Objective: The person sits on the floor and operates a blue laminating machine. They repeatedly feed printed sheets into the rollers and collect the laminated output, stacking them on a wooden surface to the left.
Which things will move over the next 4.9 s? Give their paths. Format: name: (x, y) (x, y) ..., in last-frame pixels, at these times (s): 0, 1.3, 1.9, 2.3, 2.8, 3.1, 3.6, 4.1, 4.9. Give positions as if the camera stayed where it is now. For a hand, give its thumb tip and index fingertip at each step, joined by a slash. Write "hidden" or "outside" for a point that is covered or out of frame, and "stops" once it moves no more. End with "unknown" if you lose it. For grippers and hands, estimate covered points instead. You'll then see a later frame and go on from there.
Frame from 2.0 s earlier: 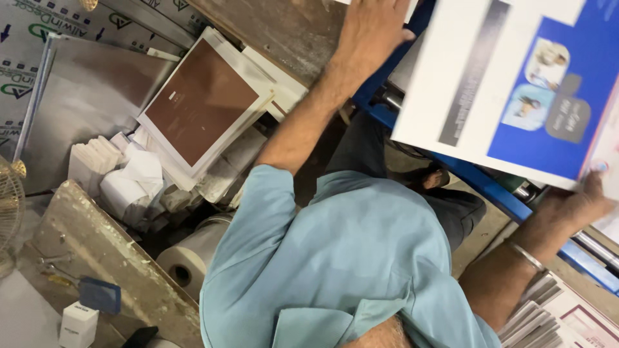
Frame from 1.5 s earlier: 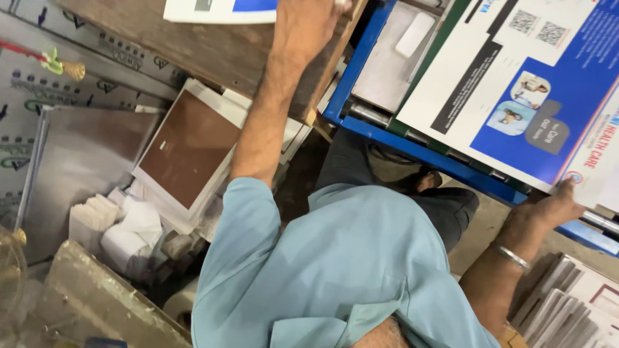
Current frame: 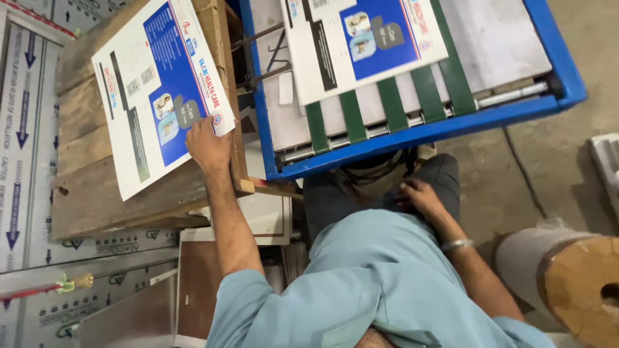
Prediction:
blue and white printed sheet: (162, 92) (150, 88) (204, 45) (338, 14) (342, 17) (334, 8) outside outside hidden
blue and white printed sheet: hidden hidden (142, 66) (142, 66) (142, 66) (142, 66) (142, 66) (133, 67) (314, 29)
left hand: (233, 124)/(211, 119) (224, 125)/(209, 115) (274, 112)/(268, 92) (233, 120)/(206, 104) (222, 115)/(201, 104) (217, 115)/(202, 105) (215, 114)/(199, 102) (178, 105)/(176, 102) (226, 111)/(206, 95)
right hand: (401, 186)/(398, 183) (398, 177)/(395, 176) (301, 100)/(298, 96) (434, 67)/(443, 57) (428, 52)/(436, 44) (410, 52)/(409, 50) (401, 97)/(399, 96) (374, 91)/(371, 92) (412, 49)/(417, 38)

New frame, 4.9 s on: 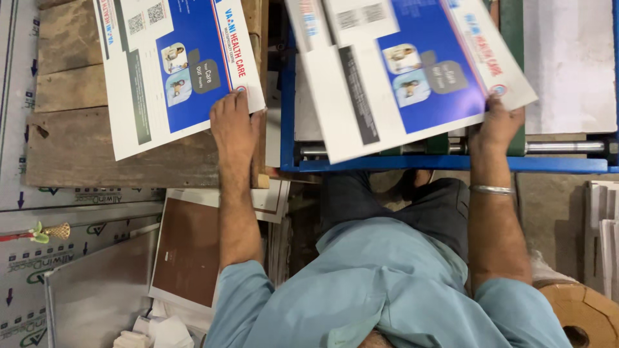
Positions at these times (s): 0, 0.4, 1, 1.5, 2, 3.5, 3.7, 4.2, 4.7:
blue and white printed sheet: (401, 53) (432, 59) (407, 60) (376, 44) (376, 44) hidden hidden hidden hidden
blue and white printed sheet: (176, 56) (176, 56) (176, 56) (176, 56) (117, 145) (421, 58) (414, 74) (416, 59) (417, 46)
left hand: (264, 112)/(243, 89) (232, 94)/(227, 95) (260, 106)/(245, 96) (260, 106)/(236, 89) (216, 94)/(212, 81) (253, 101)/(243, 91) (257, 108)/(238, 92) (256, 110)/(240, 92) (260, 112)/(238, 96)
right hand: (492, 89)/(502, 76) (505, 112)/(516, 99) (487, 99)/(495, 90) (479, 109)/(469, 109) (434, 109)/(425, 105) (498, 109)/(508, 96) (491, 136)/(497, 119) (488, 110)/(498, 98) (484, 98)/(475, 97)

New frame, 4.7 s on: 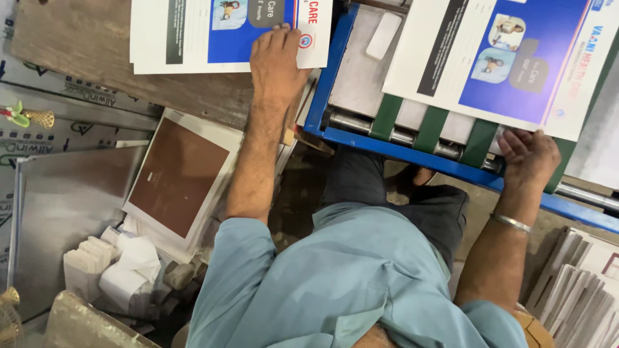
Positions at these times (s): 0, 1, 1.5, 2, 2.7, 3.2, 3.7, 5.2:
blue and white printed sheet: (503, 48) (496, 14) hidden hidden hidden hidden hidden hidden
blue and white printed sheet: (227, 29) (282, 50) (452, 55) (494, 69) (498, 79) (517, 61) (521, 53) hidden
blue and white printed sheet: hidden (220, 46) (220, 46) (220, 46) (220, 46) (220, 46) (220, 46) (510, 86)
left hand: (312, 59)/(297, 31) (347, 75)/(352, 43) (338, 65)/(318, 26) unknown
right hand: (542, 131)/(532, 126) (429, 109)/(421, 97) (535, 113)/(545, 96) (558, 147)/(568, 137) (540, 161)/(558, 152) (554, 137)/(543, 132) (523, 151)/(513, 146) (575, 133)/(593, 120)

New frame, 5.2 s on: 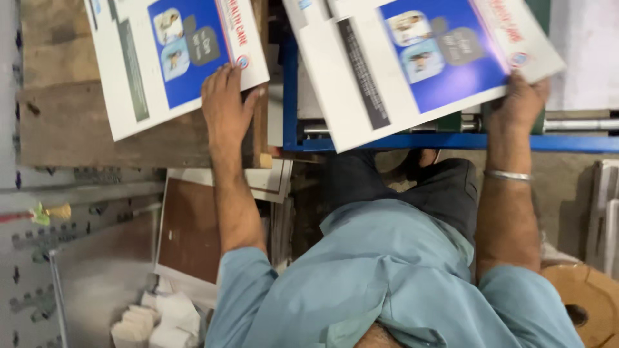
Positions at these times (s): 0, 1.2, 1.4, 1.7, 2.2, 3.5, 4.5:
blue and white printed sheet: (411, 48) (445, 35) (454, 32) (455, 9) (455, 9) hidden hidden
blue and white printed sheet: (174, 48) (174, 48) (174, 48) (174, 48) (165, 9) (441, 51) (439, 35)
left hand: (259, 92)/(237, 65) (246, 92)/(242, 68) (247, 89)/(237, 68) (244, 87)/(231, 68) (215, 72)/(206, 51) (252, 92)/(233, 68) (260, 86)/(236, 60)
right hand: (517, 64)/(529, 45) (501, 85)/(510, 75) (500, 89)/(492, 86) (486, 98)/(480, 94) (413, 96)/(403, 88) (518, 99)/(530, 83) (500, 85)/(497, 79)

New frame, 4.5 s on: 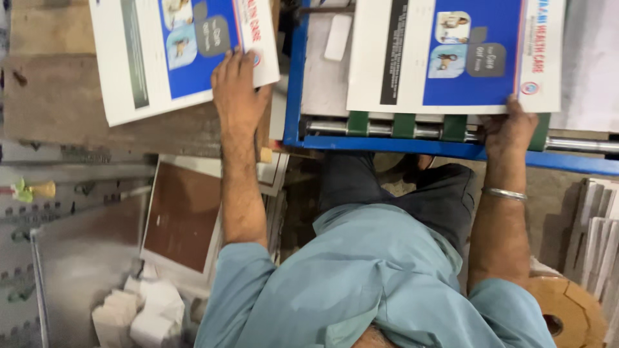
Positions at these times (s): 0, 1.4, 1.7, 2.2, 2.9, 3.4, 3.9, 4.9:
blue and white printed sheet: (457, 41) outside outside hidden hidden hidden hidden hidden
blue and white printed sheet: (182, 46) (257, 2) (350, 10) (493, 33) (444, 45) (443, 18) (434, 6) (434, 6)
blue and white printed sheet: hidden (167, 77) (167, 77) (167, 77) (167, 77) (167, 77) (167, 77) (396, 44)
left hand: (272, 81)/(250, 53) (298, 103)/(305, 67) (351, 122)/(339, 80) (261, 80)/(260, 61) (251, 85)/(239, 63) (255, 83)/(239, 63) (251, 89)/(237, 64) (273, 86)/(266, 50)
right hand: (514, 94)/(511, 89) (379, 114)/(368, 101) (416, 88)/(419, 74) (546, 79)/(566, 70) (499, 123)/(507, 108) (490, 92)/(488, 83) (466, 119)/(457, 115) (513, 93)/(522, 73)

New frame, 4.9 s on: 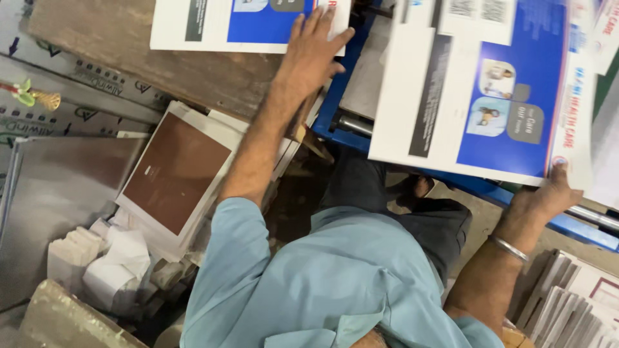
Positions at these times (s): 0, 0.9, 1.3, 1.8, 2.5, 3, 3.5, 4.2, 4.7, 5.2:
blue and white printed sheet: (488, 72) (497, 106) (511, 92) (534, 89) (560, 72) (560, 72) hidden hidden hidden hidden
blue and white printed sheet: (242, 21) (242, 21) (242, 21) (242, 21) (242, 21) outside (442, 41) (536, 123) (526, 116) (531, 96)
left hand: (344, 68)/(353, 31) (332, 46)/(328, 21) (335, 44)/(330, 14) (344, 41)/(338, 9) (343, 37)/(340, 4) (371, 70)/(388, 40) (390, 95)/(389, 47) (339, 52)/(345, 19) (344, 46)/(345, 17) (331, 41)/(329, 3)
right hand: (560, 161)/(573, 146) (538, 200)/(552, 190) (553, 178)/(566, 168) (545, 169)/(536, 165) (499, 164)/(496, 159) (411, 126)/(404, 113) (483, 115)/(488, 105) (582, 214)/(566, 197) (570, 207)/(567, 192) (587, 155)/(603, 147)

